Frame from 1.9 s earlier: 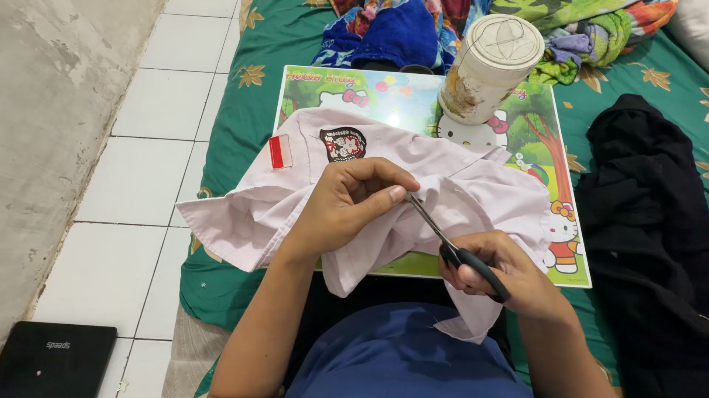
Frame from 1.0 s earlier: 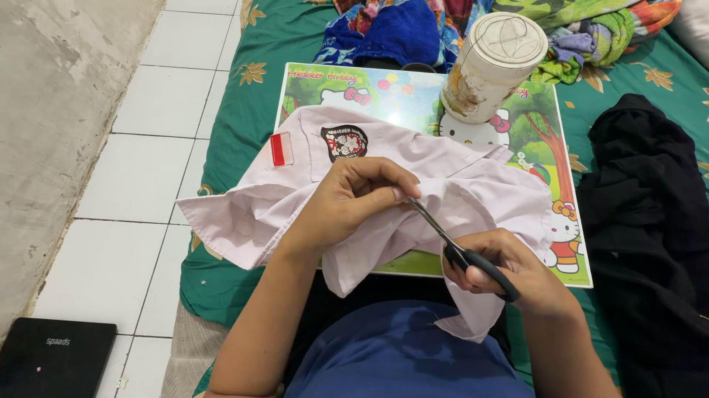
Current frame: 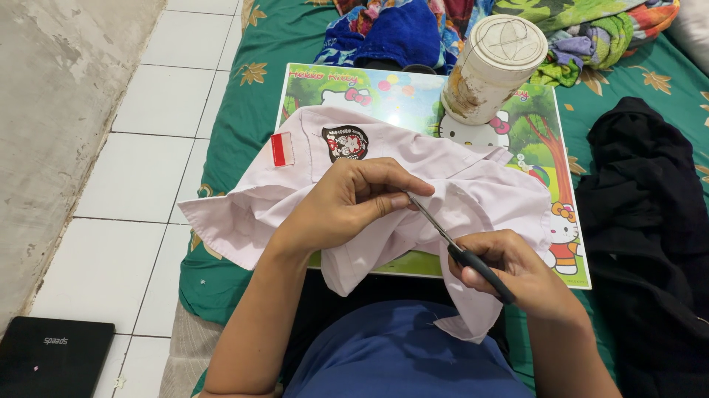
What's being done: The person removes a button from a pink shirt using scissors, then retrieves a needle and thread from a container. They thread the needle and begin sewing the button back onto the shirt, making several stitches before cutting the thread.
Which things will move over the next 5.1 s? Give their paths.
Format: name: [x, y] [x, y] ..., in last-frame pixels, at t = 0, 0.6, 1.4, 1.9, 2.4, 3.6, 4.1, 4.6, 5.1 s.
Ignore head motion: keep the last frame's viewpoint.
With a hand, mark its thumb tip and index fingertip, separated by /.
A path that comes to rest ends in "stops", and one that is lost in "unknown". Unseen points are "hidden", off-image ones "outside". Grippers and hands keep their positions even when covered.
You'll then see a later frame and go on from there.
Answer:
black-handled scissors: [458, 249] [449, 248] [445, 245] [446, 248] [451, 247] [448, 252] [435, 246] [450, 244] [462, 245]
left hand: [407, 204]/[429, 191] [402, 208]/[421, 196] [397, 207]/[417, 194] [396, 210]/[416, 202] [401, 207]/[418, 202] [404, 199]/[421, 200] [405, 195]/[420, 192] [418, 205]/[430, 209] [408, 191]/[411, 184]
right hand: [464, 281]/[471, 283] [450, 282]/[470, 278] [445, 280]/[476, 266] [447, 279]/[473, 275] [449, 277]/[480, 276] [454, 291]/[454, 281] [425, 281]/[450, 273] [435, 276]/[456, 266] [473, 275]/[475, 281]

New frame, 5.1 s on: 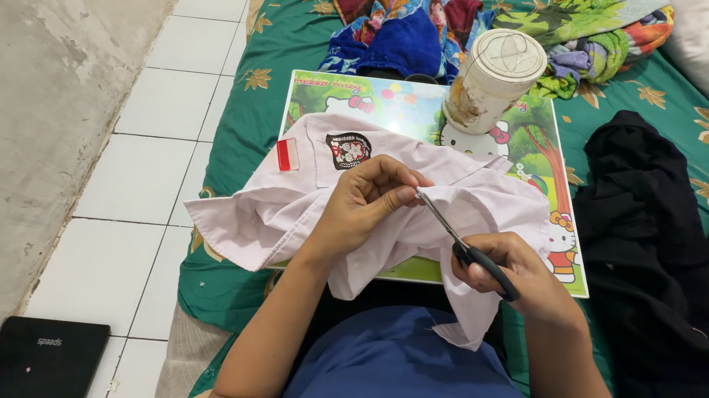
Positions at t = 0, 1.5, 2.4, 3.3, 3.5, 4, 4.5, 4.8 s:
black-handled scissors: [462, 247] [452, 253] [454, 271] [451, 271] [451, 271] [449, 265] [453, 256] [452, 258]
left hand: [411, 192]/[413, 185] [415, 208]/[426, 203] [410, 227]/[419, 229] [407, 222]/[410, 222] [407, 221]/[410, 220] [406, 218]/[407, 215] [409, 203]/[415, 196] [409, 208]/[412, 206]
right hand: [472, 275]/[474, 282] [463, 288]/[456, 280] [468, 307]/[458, 298] [452, 306]/[476, 298] [454, 308]/[475, 298] [448, 293]/[474, 292] [466, 291]/[460, 287] [468, 296]/[450, 283]

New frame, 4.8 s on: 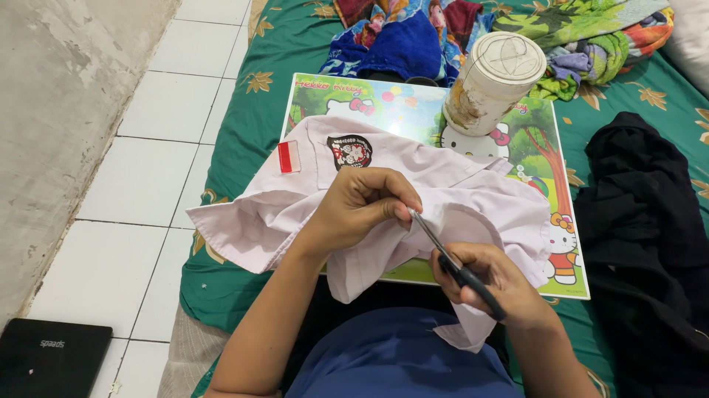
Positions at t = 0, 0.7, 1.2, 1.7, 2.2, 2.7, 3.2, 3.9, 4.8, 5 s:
black-handled scissors: [451, 260] [433, 255] [437, 261] [474, 227] [492, 183] [484, 189] [472, 198] [472, 198] [470, 200] [504, 197]
pale pink shirt: [383, 226] [383, 226] [383, 227] [383, 226] [383, 225] [383, 224] [381, 214] [381, 205] stops
left hand: [408, 210]/[412, 208] [407, 213]/[412, 215] [407, 210]/[411, 215] [414, 218]/[422, 210] [412, 207]/[419, 197] [418, 202]/[425, 195] [402, 188]/[408, 180] [357, 156]/[360, 157] [352, 150]/[354, 150] [348, 146]/[351, 145]
right hand: [467, 298]/[449, 285] [433, 288]/[468, 270] [445, 305]/[435, 283] [465, 257]/[452, 244] [497, 203]/[505, 181] [432, 217]/[436, 193] [511, 181]/[510, 170] [461, 279]/[437, 243] [476, 218]/[486, 207] [532, 189]/[529, 193]

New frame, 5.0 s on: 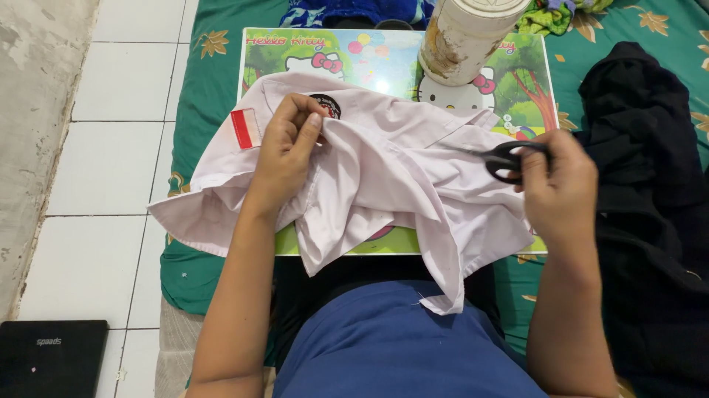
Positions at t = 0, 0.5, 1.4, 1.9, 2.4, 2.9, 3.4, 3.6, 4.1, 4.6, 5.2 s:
black-handled scissors: [496, 158] [551, 163] [518, 194] stops
left hand: [319, 116]/[323, 114] [302, 113]/[302, 113] [394, 182]/[391, 152] [388, 199]/[385, 159] [385, 193]/[383, 180] [390, 212]/[388, 195] [387, 226]/[400, 209] [391, 227]/[405, 206] [400, 222]/[410, 201] stops
right hand: [526, 145]/[523, 150] [585, 156]/[596, 144] [408, 187]/[407, 160] [410, 189]/[418, 180] [413, 205]/[412, 193] [411, 211]/[410, 202] [417, 221]/[419, 214] [423, 217]/[427, 214] [423, 203]/[425, 201] [431, 210]/[430, 207] [426, 210]/[426, 198]

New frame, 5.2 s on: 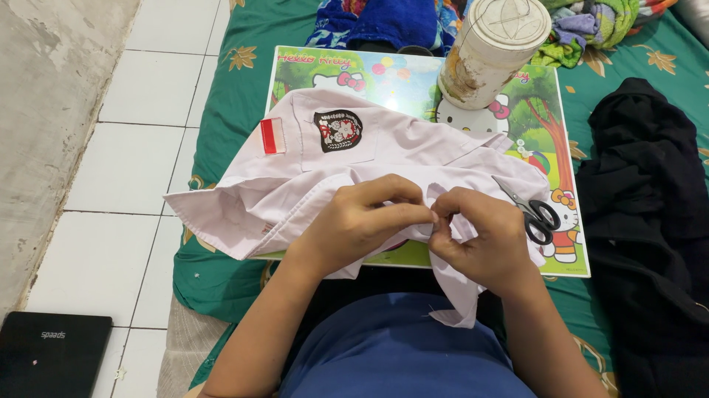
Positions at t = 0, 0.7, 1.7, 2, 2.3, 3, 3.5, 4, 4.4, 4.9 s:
left hand: [410, 228]/[425, 215] [421, 227]/[440, 226] [414, 213]/[416, 212] [412, 210]/[410, 209] [411, 215]/[409, 214] [418, 206]/[416, 192] [406, 194]/[402, 178] [410, 205]/[410, 175] [415, 205]/[416, 173] [419, 206]/[420, 171]
right hand: [438, 222]/[440, 211] [437, 221]/[437, 222] [434, 212]/[440, 204] [435, 205]/[443, 200] [431, 205]/[439, 202] [432, 210]/[435, 198] [417, 209]/[424, 196] [422, 205]/[429, 193] [429, 195]/[437, 189] [437, 190]/[441, 184]

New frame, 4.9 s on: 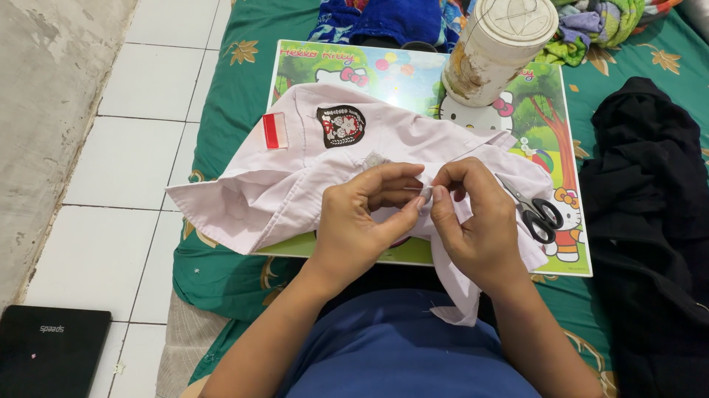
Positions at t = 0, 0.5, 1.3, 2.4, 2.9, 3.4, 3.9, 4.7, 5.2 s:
left hand: [419, 206]/[419, 171] [420, 205]/[420, 173] [422, 208]/[417, 202] [432, 205]/[428, 200] [420, 196]/[417, 187] [428, 201]/[426, 181] [318, 128]/[326, 128] [413, 195]/[418, 158] [418, 198]/[388, 185]
right hand: [436, 190]/[440, 184] [432, 193]/[436, 184] [436, 204]/[439, 206] [442, 200]/[451, 194] [468, 199]/[470, 198] [438, 201]/[439, 197] [421, 187]/[426, 177] [441, 192]/[433, 192] [451, 196]/[443, 202]

